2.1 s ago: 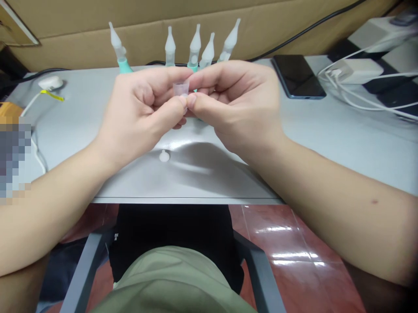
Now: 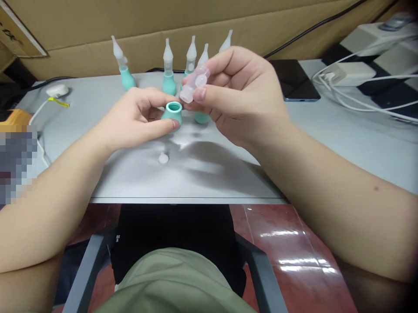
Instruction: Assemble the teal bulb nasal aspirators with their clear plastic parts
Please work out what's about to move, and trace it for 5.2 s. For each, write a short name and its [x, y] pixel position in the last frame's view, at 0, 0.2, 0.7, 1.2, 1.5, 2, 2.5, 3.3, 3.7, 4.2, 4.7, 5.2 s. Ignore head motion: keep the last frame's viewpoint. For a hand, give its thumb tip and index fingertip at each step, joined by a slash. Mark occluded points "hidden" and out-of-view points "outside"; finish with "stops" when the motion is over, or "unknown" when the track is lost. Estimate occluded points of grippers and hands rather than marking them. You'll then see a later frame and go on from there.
clear plastic connector chamber: [195, 85] [191, 91] [192, 87] [191, 92] [189, 93] [186, 103] [185, 102] [165, 86] [176, 100] [180, 102] stops
teal rubber bulb: [172, 116] [172, 120] [170, 114] [169, 115] [167, 115] [166, 117] [165, 117] [151, 105] [152, 111] [157, 114] stops
translucent white nozzle tip: [163, 158] [163, 158] [163, 158] [163, 158] [163, 158] [163, 158] [163, 158] [162, 158] [197, 93] [198, 90] [197, 95] [194, 99]
left hand: [185, 136]/[178, 120] [180, 125]/[177, 126] [172, 117]/[174, 117] [179, 117]/[177, 117] [171, 112]/[178, 114] [178, 116]/[172, 123] [181, 113]/[174, 125] [165, 93]/[163, 97] [178, 109]/[172, 109] [182, 116]/[172, 114] [182, 116]/[175, 118] [179, 118]/[170, 121]
right hand: [187, 94]/[201, 80] [185, 99]/[197, 87] [192, 78]/[198, 90] [192, 86]/[194, 73] [185, 85]/[191, 79] [181, 100]/[186, 95] [181, 103]/[180, 100] [165, 162]/[158, 162] [184, 105]/[194, 90] [185, 97]/[201, 75] [186, 107]/[197, 85] [187, 106]/[194, 89]

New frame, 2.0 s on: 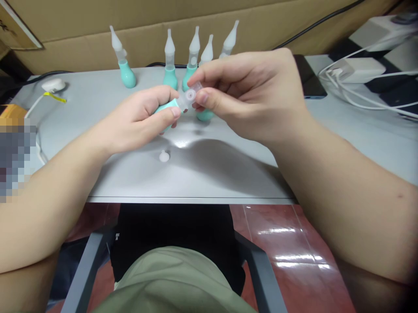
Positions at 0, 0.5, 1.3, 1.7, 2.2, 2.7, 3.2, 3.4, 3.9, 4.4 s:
clear plastic connector chamber: [189, 97] [188, 97] [167, 79] [177, 94] [182, 97] [183, 99] [182, 101] [181, 103] [187, 105] [184, 101]
teal rubber bulb: [167, 113] [166, 113] [151, 100] [153, 106] [158, 110] [159, 111] [160, 111] [161, 113] [166, 116] [165, 115]
translucent white nozzle tip: [164, 156] [164, 156] [163, 156] [202, 86] [203, 82] [201, 88] [198, 93] [195, 96] [204, 92] [199, 89]
left hand: [180, 111]/[173, 119] [183, 108]/[175, 121] [166, 87]/[164, 92] [179, 105]/[174, 104] [184, 112]/[173, 110] [184, 112]/[177, 114] [180, 114]/[171, 117] [184, 118]/[177, 119] [195, 128]/[183, 125] [191, 114]/[169, 125]
right hand: [183, 94]/[188, 89] [183, 97]/[183, 94] [166, 160]/[158, 160] [187, 99]/[198, 82] [188, 90]/[207, 66] [189, 102]/[202, 77] [189, 101]/[198, 82] [186, 105]/[194, 87] [190, 97]/[195, 93] [191, 96]/[193, 81]

